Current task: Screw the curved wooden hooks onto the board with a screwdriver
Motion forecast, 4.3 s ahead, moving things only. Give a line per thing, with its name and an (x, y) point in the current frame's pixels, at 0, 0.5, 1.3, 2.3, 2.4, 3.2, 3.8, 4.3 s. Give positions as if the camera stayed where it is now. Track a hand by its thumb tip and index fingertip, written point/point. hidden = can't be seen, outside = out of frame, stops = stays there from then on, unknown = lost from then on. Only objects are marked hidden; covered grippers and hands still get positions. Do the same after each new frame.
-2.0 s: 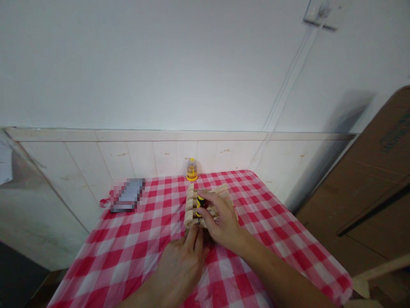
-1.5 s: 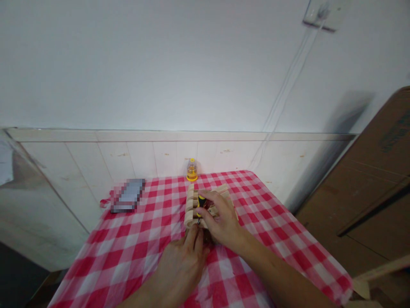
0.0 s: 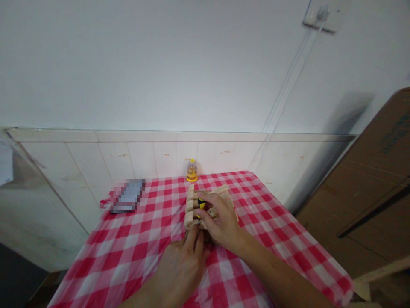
left hand: (199, 246)/(207, 240) (200, 246)/(207, 239) (198, 245)/(205, 235) (200, 244)/(205, 233) (200, 243)/(205, 233) (200, 244)/(207, 235) (200, 244)/(206, 231) (200, 244)/(206, 231)

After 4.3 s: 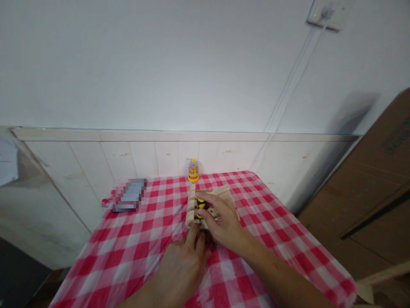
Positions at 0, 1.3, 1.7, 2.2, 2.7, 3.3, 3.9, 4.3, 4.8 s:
yellow and black screwdriver: (201, 208) (217, 202) (217, 203) (217, 204) (220, 204) stops
right hand: (202, 209)/(194, 196) (216, 200)/(213, 191) (215, 201)/(212, 192) (216, 201)/(214, 193) (211, 200)/(223, 195) (211, 198)/(214, 193) (220, 198)/(211, 192) (215, 198)/(212, 193) (214, 198)/(216, 197)

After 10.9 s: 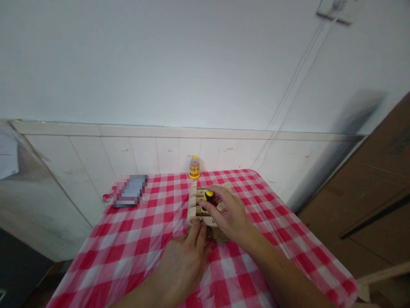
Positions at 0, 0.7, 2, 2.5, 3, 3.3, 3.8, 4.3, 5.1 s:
left hand: (202, 242)/(208, 233) (202, 241)/(208, 231) (202, 241)/(208, 228) (202, 241)/(208, 229) (203, 242)/(208, 229) (203, 241)/(208, 226) (201, 242)/(208, 229) (202, 242)/(208, 228) (203, 241)/(209, 224)
right hand: (202, 200)/(202, 190) (202, 204)/(196, 190) (203, 205)/(197, 189) (201, 205)/(198, 190) (201, 205)/(196, 191) (205, 206)/(197, 190) (203, 205)/(198, 190) (200, 206)/(199, 190) (205, 208)/(196, 192)

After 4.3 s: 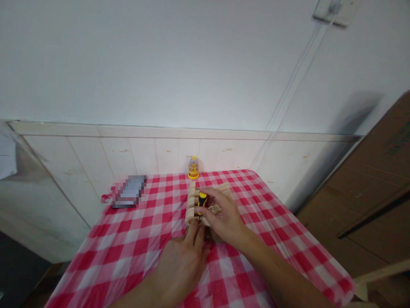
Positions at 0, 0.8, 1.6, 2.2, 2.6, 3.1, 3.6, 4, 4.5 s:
yellow and black screwdriver: (202, 204) (201, 205) (201, 205) (201, 205) (202, 204) (203, 204) (227, 198) (223, 203) (225, 203)
right hand: (199, 206)/(198, 190) (203, 208)/(194, 192) (201, 207)/(196, 190) (199, 207)/(197, 191) (202, 207)/(198, 191) (202, 206)/(200, 190) (226, 198)/(229, 183) (222, 205)/(224, 190) (224, 204)/(226, 189)

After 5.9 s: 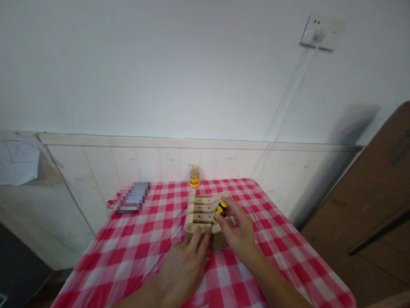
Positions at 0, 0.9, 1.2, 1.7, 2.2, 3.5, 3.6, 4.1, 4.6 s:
left hand: (202, 250)/(209, 232) (204, 262)/(215, 242) (204, 257)/(213, 238) (203, 256)/(212, 241) (204, 256)/(212, 242) (203, 257)/(212, 242) (203, 257)/(213, 242) (203, 255)/(210, 234) (203, 254)/(208, 231)

